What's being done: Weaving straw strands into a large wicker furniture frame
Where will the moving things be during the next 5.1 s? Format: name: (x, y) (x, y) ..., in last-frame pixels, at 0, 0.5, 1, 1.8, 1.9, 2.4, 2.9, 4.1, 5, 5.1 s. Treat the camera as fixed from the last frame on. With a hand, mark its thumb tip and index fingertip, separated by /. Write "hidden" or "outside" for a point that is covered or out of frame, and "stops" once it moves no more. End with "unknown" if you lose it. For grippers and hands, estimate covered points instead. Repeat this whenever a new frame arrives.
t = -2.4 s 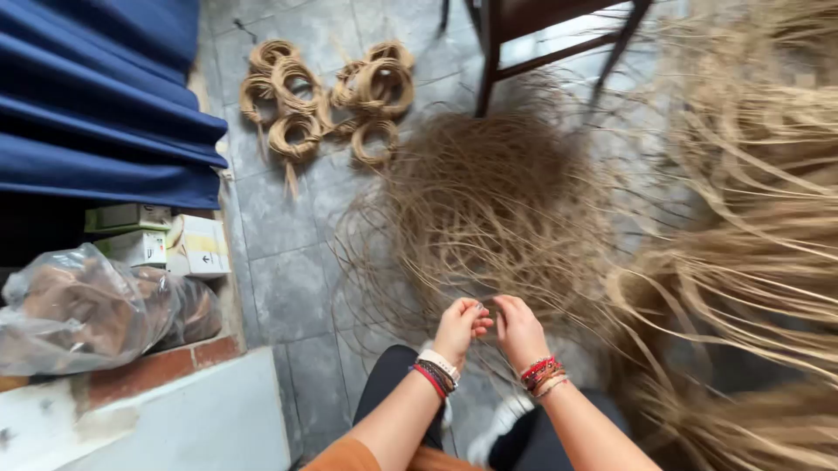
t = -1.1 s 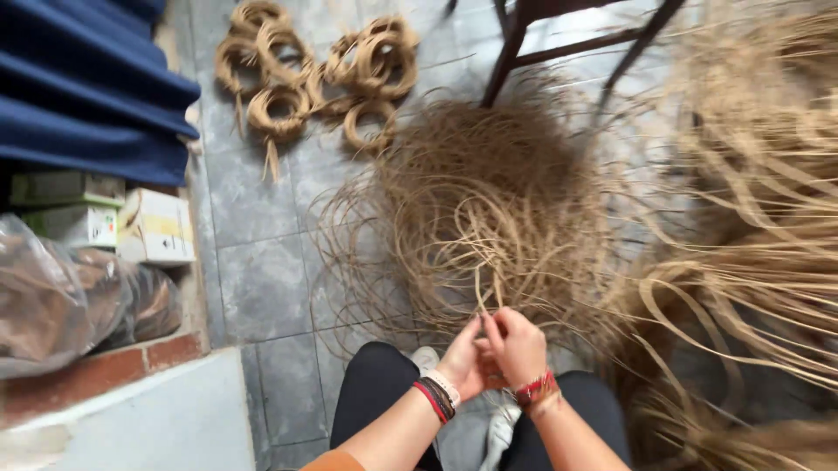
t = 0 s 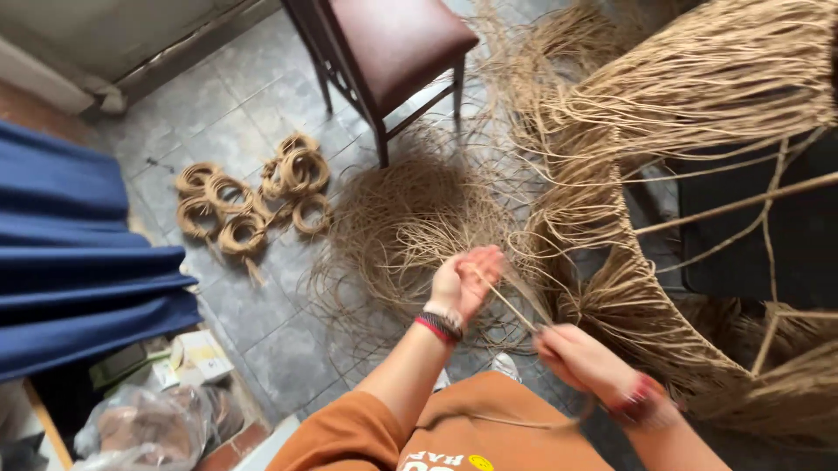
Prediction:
long tan straw strand: (516, 311) (554, 348) (523, 336) (492, 307) (502, 318) (534, 323) (533, 322) (535, 327) (555, 343) (555, 342)
left hand: (469, 256)/(486, 249) (565, 406)/(567, 416) (433, 260)/(436, 257) (489, 324)/(496, 305) (493, 318)/(481, 314) (487, 318)/(483, 263) (445, 297)/(454, 291) (541, 349)/(524, 344) (437, 294)/(414, 307) (497, 313)/(491, 311)
right hand: (537, 333)/(555, 358) (514, 283)/(503, 291) (597, 376)/(598, 397) (490, 316)/(493, 326) (515, 325)/(515, 342) (556, 334)/(548, 352) (623, 348)/(608, 374) (546, 339)/(526, 313) (655, 361)/(642, 383) (624, 358)/(597, 331)

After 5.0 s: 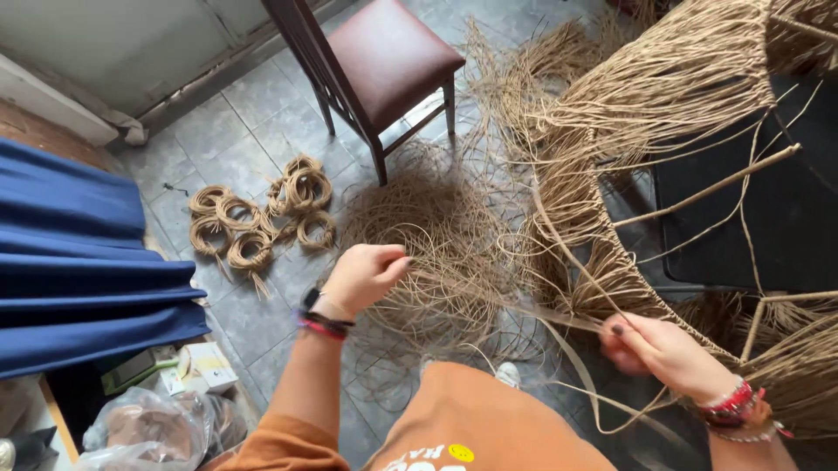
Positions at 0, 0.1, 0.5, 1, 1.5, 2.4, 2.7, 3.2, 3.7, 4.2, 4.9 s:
long tan straw strand: (517, 306) (517, 305) (521, 307) (536, 298) (537, 313) (544, 297) (534, 293) (567, 293) (567, 301) (614, 352) (609, 318)
left hand: (406, 262)/(384, 273) (463, 280)/(459, 281) (448, 274)/(428, 285) (463, 267)/(445, 276) (502, 285)/(489, 284) (495, 278)/(496, 267) (458, 243)/(452, 241) (521, 243)/(536, 239) (510, 240)/(524, 240) (609, 357)/(650, 291) (555, 321)/(572, 317)
right hand: (616, 324)/(607, 348) (586, 322)/(562, 300) (594, 336)/(585, 355) (592, 347)/(584, 365) (578, 351)/(571, 370) (597, 336)/(581, 343) (612, 335)/(601, 347) (596, 330)/(576, 343) (601, 335)/(585, 347) (602, 344)/(602, 346) (655, 337)/(645, 348)

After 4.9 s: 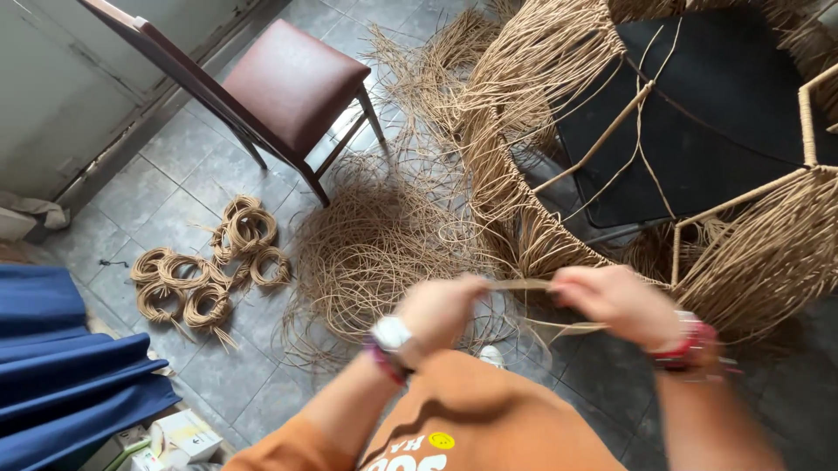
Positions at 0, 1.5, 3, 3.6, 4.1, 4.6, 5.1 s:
long tan straw strand: (519, 284) (622, 256) (633, 57) (628, 83) (626, 84) (599, 109) (603, 97)
left hand: (471, 300)/(489, 292) (580, 262)/(599, 248) (598, 105)/(623, 70) (598, 104)/(602, 102) (613, 89)/(609, 86) (571, 141)/(574, 144) (583, 162)/(573, 168)
right hand: (559, 290)/(556, 303) (649, 266)/(645, 272) (646, 64)/(644, 66) (594, 109)/(598, 100) (619, 113)/(607, 113) (608, 104)/(605, 102) (610, 99)/(604, 92)

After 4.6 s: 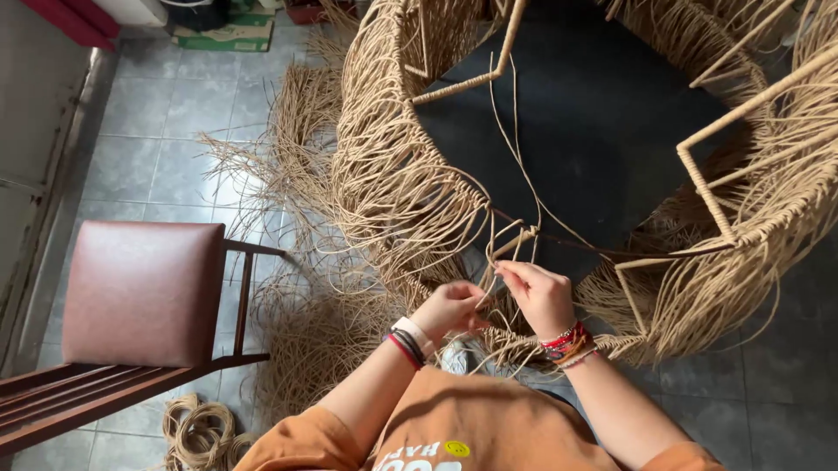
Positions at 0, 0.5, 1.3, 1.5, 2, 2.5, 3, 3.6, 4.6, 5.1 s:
long tan straw strand: (492, 262) (491, 260) (488, 263) (488, 267) (488, 271) (479, 272) (487, 267) (484, 270) (482, 250) (501, 244)
left hand: (481, 302)/(487, 301) (511, 349)/(504, 358) (508, 324)/(524, 318) (478, 351)/(472, 362) (502, 332)/(510, 336) (446, 323)/(448, 315) (495, 329)/(493, 327) (477, 350)/(472, 353) (455, 327)/(469, 283) (487, 237)/(505, 231)
right hand: (500, 268)/(496, 266) (501, 271)/(490, 260) (498, 269)/(483, 255) (495, 266)/(479, 252) (492, 270)/(477, 258) (494, 271)/(477, 260) (493, 273)/(476, 261) (492, 273)/(475, 262) (478, 269)/(467, 278) (503, 269)/(504, 292)

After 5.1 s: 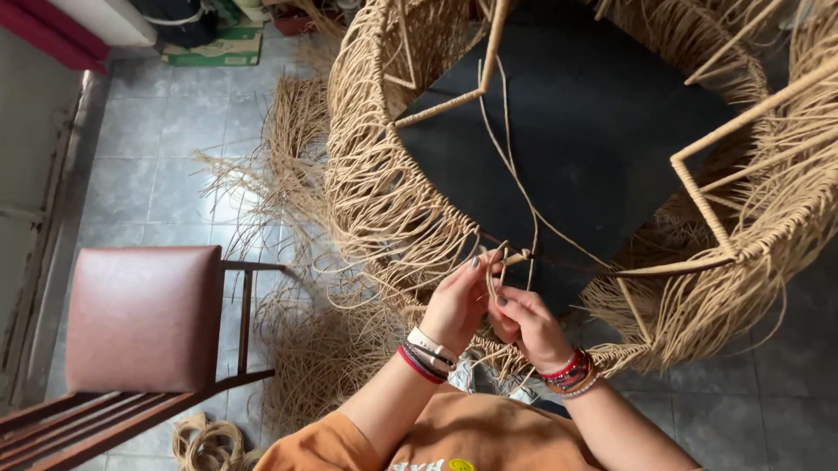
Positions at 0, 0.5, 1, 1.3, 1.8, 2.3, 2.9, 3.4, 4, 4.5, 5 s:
long tan straw strand: (494, 272) (498, 263) (503, 255) (502, 257) (485, 283) (349, 295) (434, 328) hidden hidden hidden hidden
left hand: (480, 262)/(498, 254) (447, 199)/(447, 236) (442, 151)/(449, 183) (427, 163)/(439, 200) (437, 298)/(450, 324) (246, 312)/(274, 323) (346, 424)/(360, 419) outside outside outside outside
right hand: (498, 296)/(500, 320) (500, 302)/(495, 294) (511, 315)/(496, 313) (505, 324)/(494, 323) (498, 300)/(496, 312) (487, 234)/(485, 227) (470, 402)/(448, 379) outside (390, 463)/(376, 446) outside outside

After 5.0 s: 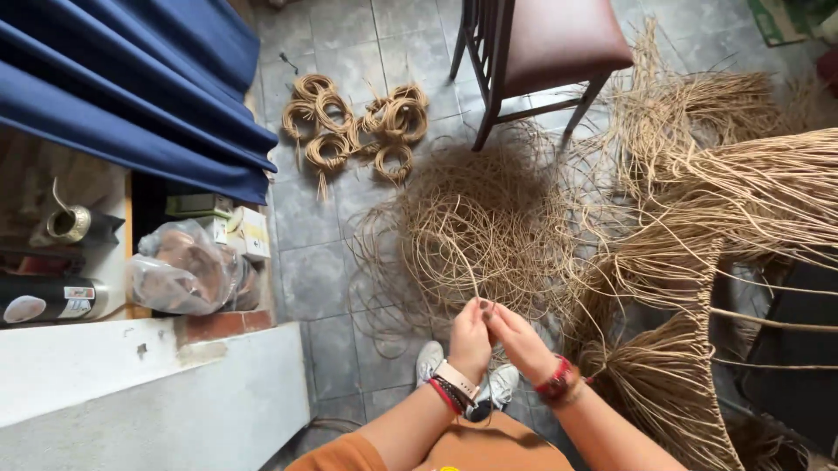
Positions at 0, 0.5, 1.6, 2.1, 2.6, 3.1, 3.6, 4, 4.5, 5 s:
long tan straw strand: (474, 285) (497, 308) (557, 339) (550, 368) (574, 352) (566, 315) (555, 299) (565, 314) (559, 359) (574, 369)
left hand: (485, 305)/(496, 302) (506, 385)/(516, 383) (550, 317)/(563, 336) (525, 269)/(540, 240) (538, 365)/(575, 367) (521, 389)/(515, 383) (516, 396)/(499, 392) (562, 371)/(565, 380) (550, 291)/(576, 324) (569, 309)/(593, 293)
right hand: (485, 313)/(471, 315) (527, 275)/(506, 278) (589, 355)/(548, 348) (559, 410)/(561, 429) (596, 363)/(582, 392) (620, 352)/(595, 377) (604, 342)/(577, 355) (582, 357)/(581, 394) (587, 377)/(565, 388) (580, 369)/(571, 390)

